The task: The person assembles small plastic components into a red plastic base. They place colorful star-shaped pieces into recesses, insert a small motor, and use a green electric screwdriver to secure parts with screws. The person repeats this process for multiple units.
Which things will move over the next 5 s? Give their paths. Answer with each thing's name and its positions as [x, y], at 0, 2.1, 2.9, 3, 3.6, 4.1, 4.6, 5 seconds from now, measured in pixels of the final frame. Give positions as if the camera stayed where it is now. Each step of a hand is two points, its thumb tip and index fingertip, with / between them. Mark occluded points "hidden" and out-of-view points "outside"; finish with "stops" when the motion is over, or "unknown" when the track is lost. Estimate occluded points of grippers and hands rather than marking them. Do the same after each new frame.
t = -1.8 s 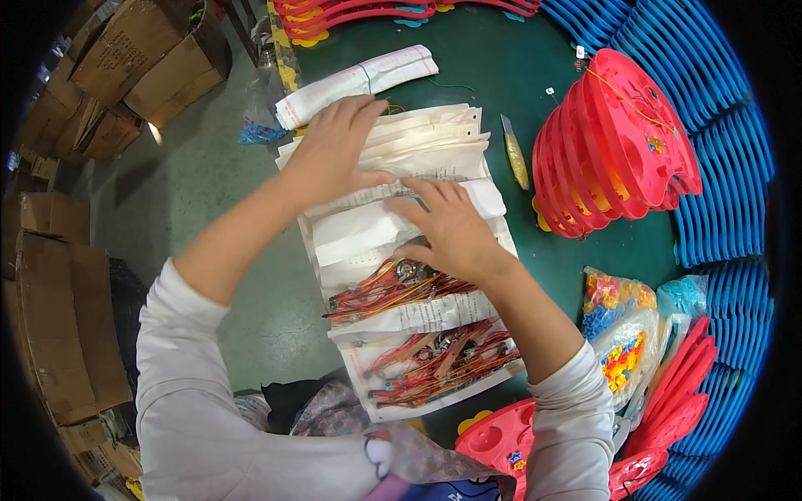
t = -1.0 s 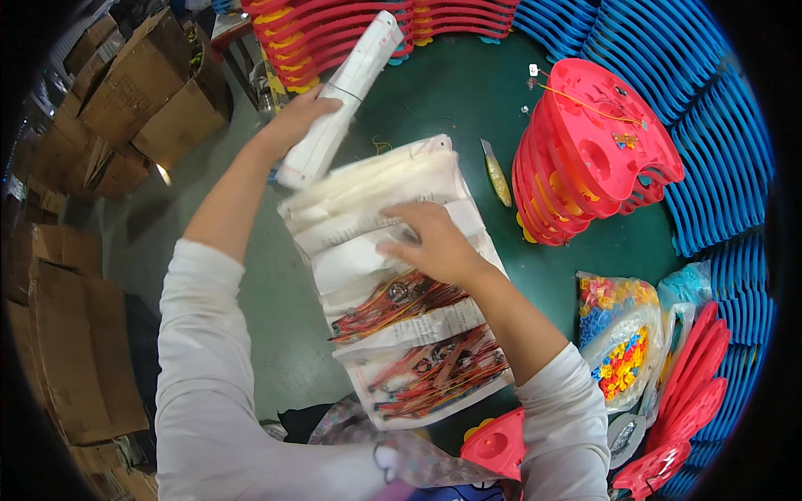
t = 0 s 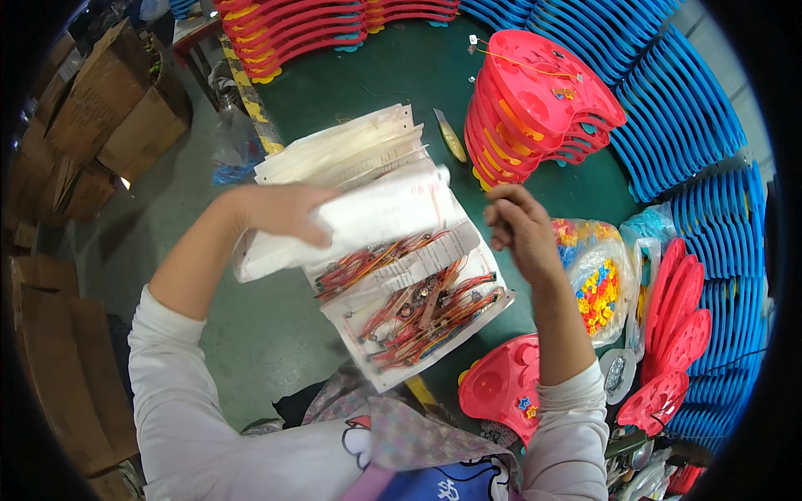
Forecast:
folded white paper bundle: [348, 222] [366, 203] stops
wire harness with circuit strip and small speaker: hidden [475, 355] [476, 368] [478, 371] [483, 378] [483, 371] [530, 377] [495, 372]
left hand: [323, 246]/[345, 212] [406, 359]/[401, 349] [413, 349]/[412, 341] [411, 351]/[414, 343] [464, 357]/[472, 350] [455, 358]/[470, 350] [520, 395]/[548, 391] [526, 398]/[532, 387]
right hand: [498, 203]/[487, 194] [508, 358]/[506, 356] [503, 394]/[510, 392] [505, 395]/[511, 394] [490, 401]/[500, 403] [489, 399]/[503, 395] [476, 402]/[488, 394] [614, 448]/[617, 446]

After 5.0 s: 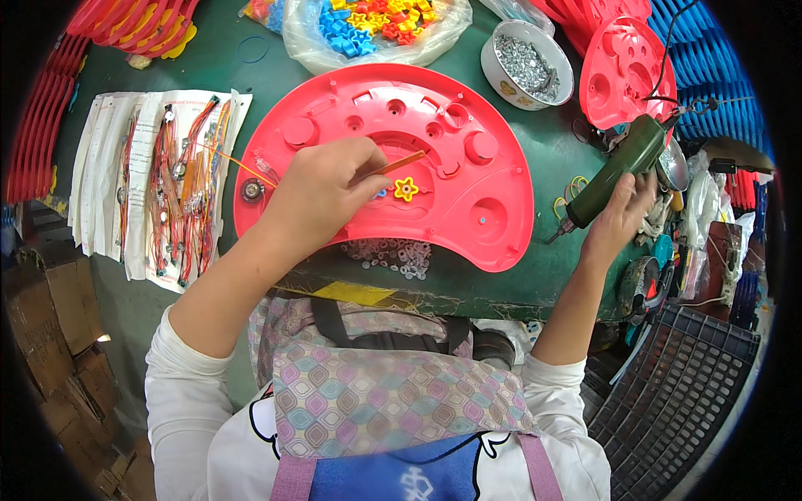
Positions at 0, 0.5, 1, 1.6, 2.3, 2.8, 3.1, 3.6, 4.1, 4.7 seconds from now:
wire harness with circuit strip and small speaker: [286, 185] [281, 188] [279, 182] [289, 184] [283, 189] [286, 193] [284, 189] [280, 189] [279, 185] [287, 203]
green electric screwdriver: [617, 173] [650, 215] [584, 266] [521, 285] [572, 227] [564, 215] [555, 214] [539, 202] [558, 197] [583, 218]
left hand: [380, 180]/[376, 160] [388, 190]/[385, 173] [383, 194]/[382, 176] [393, 188]/[395, 174] [397, 212]/[401, 196] [397, 200]/[391, 187] [387, 201]/[380, 188] [383, 198]/[376, 192] [390, 198]/[383, 187] [416, 199]/[413, 182]
right hand: [626, 173]/[630, 169] [698, 221]/[649, 137] [636, 322]/[553, 167] [514, 332]/[459, 183] [629, 316]/[554, 118] [603, 321]/[527, 110] [582, 321]/[507, 107] [566, 286]/[479, 111] [613, 269]/[511, 90] [612, 296]/[541, 117]

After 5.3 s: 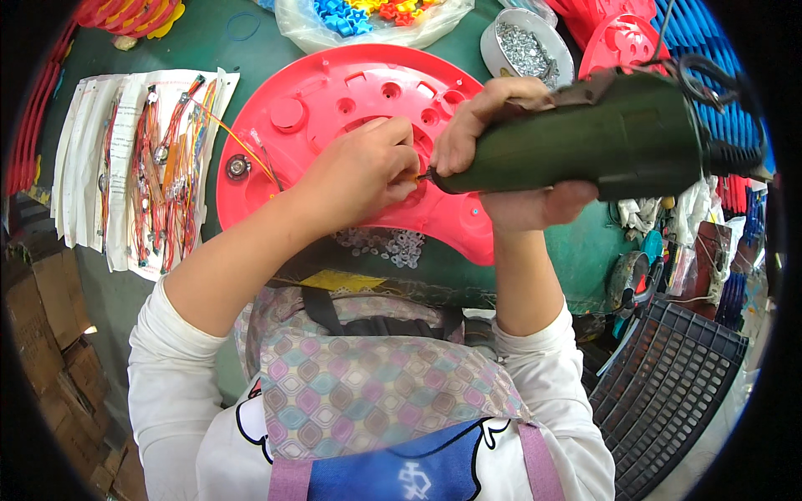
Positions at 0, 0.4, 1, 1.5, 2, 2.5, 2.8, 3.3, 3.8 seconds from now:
wire harness with circuit strip and small speaker: [273, 183] [266, 164] [266, 164] [251, 146] [253, 148] [284, 184] [284, 184] [295, 197] [374, 167]
green electric screwdriver: [570, 148] [571, 235] [552, 253] [529, 185] [501, 170] [557, 190] [569, 210] [494, 174] [555, 180]
left hand: [408, 182]/[405, 172] [383, 171]/[386, 150] [355, 217]/[359, 202] [342, 184]/[340, 172] [339, 177]/[336, 173] [372, 235]/[370, 223] [312, 207]/[314, 184] [269, 192]/[278, 177] [355, 148]/[360, 116]
right hand: [607, 200]/[471, 78] [626, 316]/[529, 127] [618, 359]/[544, 133] [599, 306]/[460, 58] [478, 236]/[397, 72] [622, 297]/[494, 57] [659, 297]/[535, 81] [616, 244]/[424, 60] [613, 217]/[509, 86]

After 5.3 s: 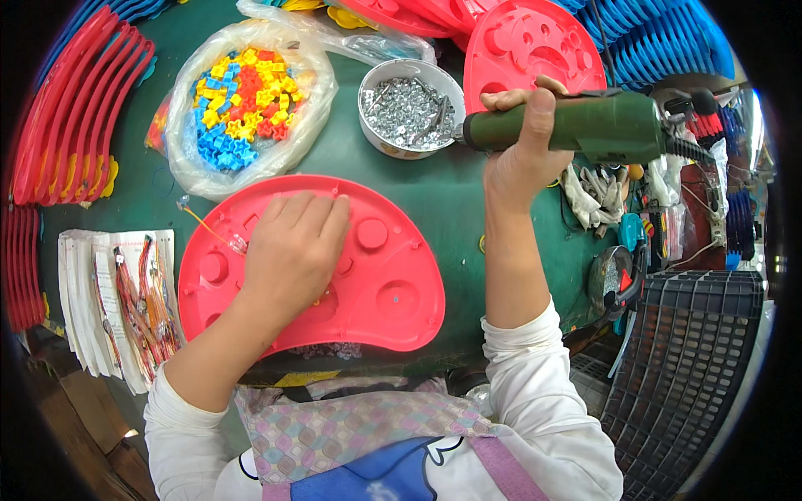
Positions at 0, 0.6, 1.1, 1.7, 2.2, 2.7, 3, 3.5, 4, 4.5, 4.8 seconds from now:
wire harness with circuit strip and small speaker: [241, 249] [290, 289] [290, 289] [290, 289] [290, 289] [290, 289] [243, 251] [245, 254] [270, 268] stops
green electric screwdriver: [564, 128] [593, 156] [576, 180] [544, 235] [501, 232] [509, 221] [496, 211] [462, 155] [516, 208] [538, 316] [524, 344]
left hand: [334, 228]/[341, 202] [405, 185]/[407, 162] [404, 156]/[404, 150] [360, 227]/[366, 187] [350, 235]/[355, 197] [351, 224]/[350, 182] [344, 227]/[338, 214] [347, 228]/[346, 211] [360, 239]/[363, 221] [383, 289]/[385, 271] [386, 321]/[377, 301]
right hand: [542, 85]/[541, 77] [615, 136]/[570, 98] [598, 166]/[551, 115] [607, 264]/[537, 140] [552, 263]/[466, 127] [514, 229]/[476, 122] [481, 211]/[466, 122] [385, 187]/[379, 105] [573, 223]/[465, 114] [582, 370]/[531, 233] [525, 384]/[504, 265]

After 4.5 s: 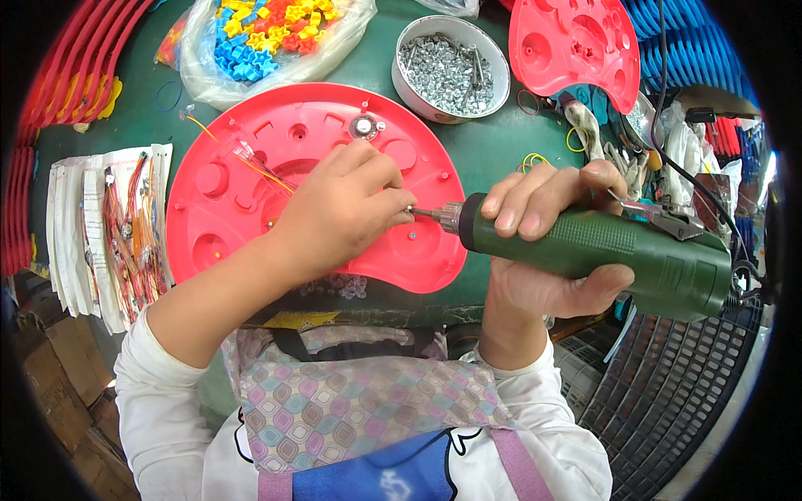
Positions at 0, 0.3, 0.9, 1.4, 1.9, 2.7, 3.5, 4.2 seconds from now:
green electric screwdriver: [593, 248] [569, 284] [561, 272] [500, 246] [495, 205] [562, 211] [689, 165] [700, 170]
left hand: [401, 222]/[407, 200] [398, 260]/[392, 235] [397, 252]/[388, 235] [386, 234]/[393, 231] [393, 223]/[418, 186] [381, 230]/[388, 218] stops
right hand: [631, 317]/[591, 156] [568, 330]/[551, 197] [476, 290]/[481, 210] [395, 272]/[408, 236] [408, 234]/[434, 176] [486, 233]/[513, 174] [670, 144]/[691, 153] [677, 147]/[692, 149]

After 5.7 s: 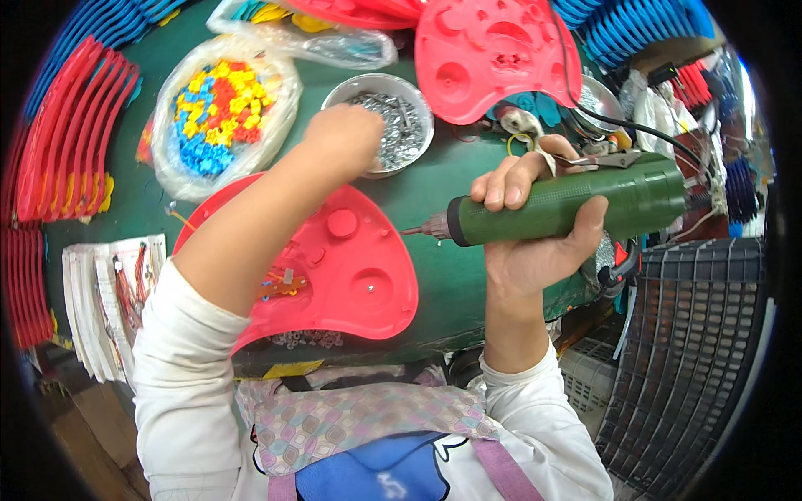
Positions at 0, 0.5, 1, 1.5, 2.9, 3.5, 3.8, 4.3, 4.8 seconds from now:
green electric screwdriver: [566, 203] [528, 237] [236, 317] [175, 340] [180, 321] [340, 207] [344, 174] [362, 164] [362, 163]
left hand: [366, 164]/[358, 146] [361, 149]/[364, 139] [235, 318]/[223, 304] [216, 332]/[205, 320] [222, 330]/[210, 320] [285, 232]/[268, 217] [286, 227]/[272, 209] [308, 219]/[298, 205] [306, 219]/[298, 205]
right hand: [629, 211]/[553, 131] [605, 271]/[511, 123] [291, 352]/[183, 221] [197, 378]/[139, 265] [175, 352]/[161, 250] [353, 221]/[312, 105] [323, 174]/[321, 89] [347, 162]/[340, 91] [350, 171]/[341, 91]

